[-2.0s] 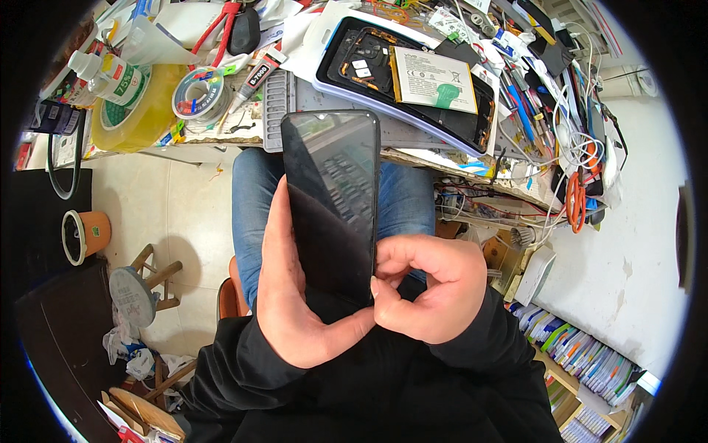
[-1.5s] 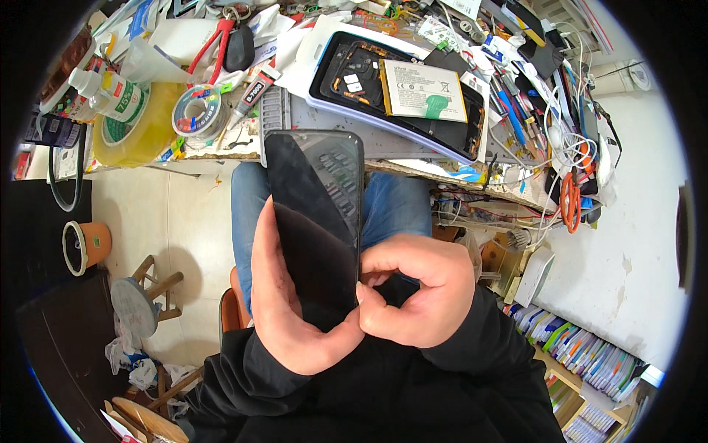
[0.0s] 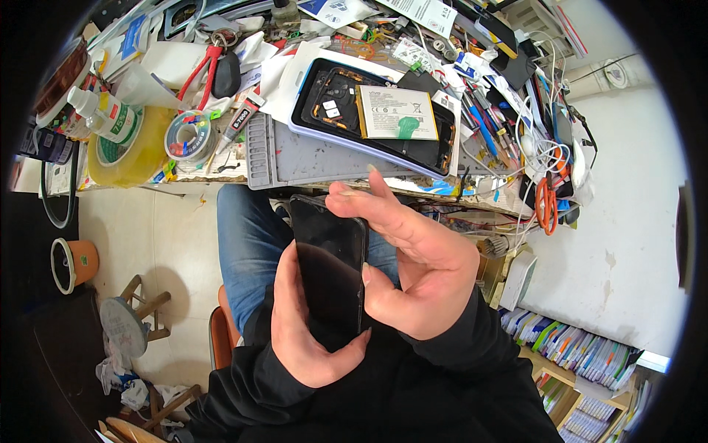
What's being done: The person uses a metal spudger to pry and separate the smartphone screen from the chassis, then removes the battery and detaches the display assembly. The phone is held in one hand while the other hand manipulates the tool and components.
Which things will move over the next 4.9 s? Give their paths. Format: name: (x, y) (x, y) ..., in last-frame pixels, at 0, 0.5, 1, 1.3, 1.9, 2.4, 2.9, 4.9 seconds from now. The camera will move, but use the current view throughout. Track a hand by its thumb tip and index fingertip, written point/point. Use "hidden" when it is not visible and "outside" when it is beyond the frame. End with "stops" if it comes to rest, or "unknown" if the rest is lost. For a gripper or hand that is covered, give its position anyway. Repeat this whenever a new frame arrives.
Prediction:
smartphone display panel: (331, 269) (336, 272) (307, 252) (280, 240) (266, 242) (266, 240) (264, 234) (262, 272)
black smartphone chassis: (335, 270) (341, 273) (313, 252) (292, 239) (285, 238) (285, 237) (284, 231) (259, 239)
left hand: (360, 336)/(293, 242) (360, 343)/(296, 252) (350, 323)/(277, 231) (342, 312)/(256, 224) (338, 310)/(240, 227) (344, 307)/(246, 217) (337, 309)/(239, 222) (283, 299)/(269, 206)
right hand: (381, 275)/(346, 201) (387, 253)/(353, 217) (354, 291)/(323, 166) (349, 294)/(340, 164) (349, 305)/(302, 208) (353, 305)/(308, 215) (357, 299)/(316, 204) (378, 299)/(339, 267)

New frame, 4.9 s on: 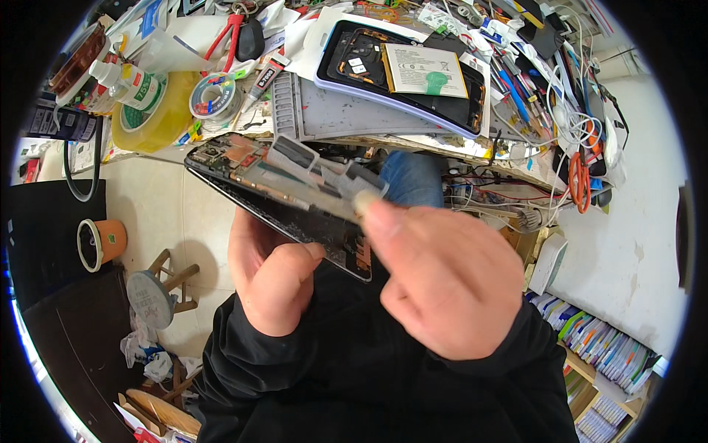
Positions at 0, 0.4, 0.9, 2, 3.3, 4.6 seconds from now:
smartphone display panel: (285, 224) (312, 220) (352, 242) (341, 282) (374, 279) (371, 284)
black smartphone chassis: (282, 186) (331, 171) (425, 160) (465, 164) (484, 166) (494, 166)
left hand: (306, 251)/(295, 159) (310, 264)/(327, 171) (318, 248)/(377, 207) (276, 283)/(391, 276) (355, 301)/(404, 270) (327, 293)/(397, 279)
right hand: (406, 256)/(363, 205) (429, 234)/(430, 204) (469, 173)/(469, 128) (576, 140)/(492, 72) (605, 102)/(514, 63) (589, 91)/(522, 47)

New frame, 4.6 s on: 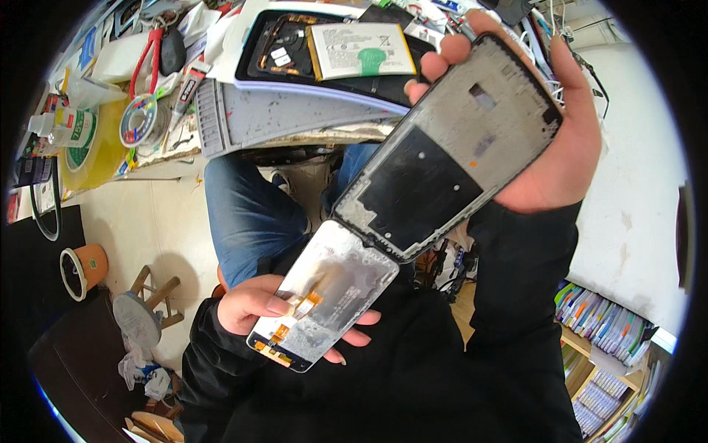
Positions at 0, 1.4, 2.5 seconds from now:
left hand: (277, 311)/(356, 283) (259, 276)/(351, 276) (253, 269)/(343, 264)
right hand: (566, 51)/outside (551, 64)/(486, 16) (557, 78)/(511, 33)

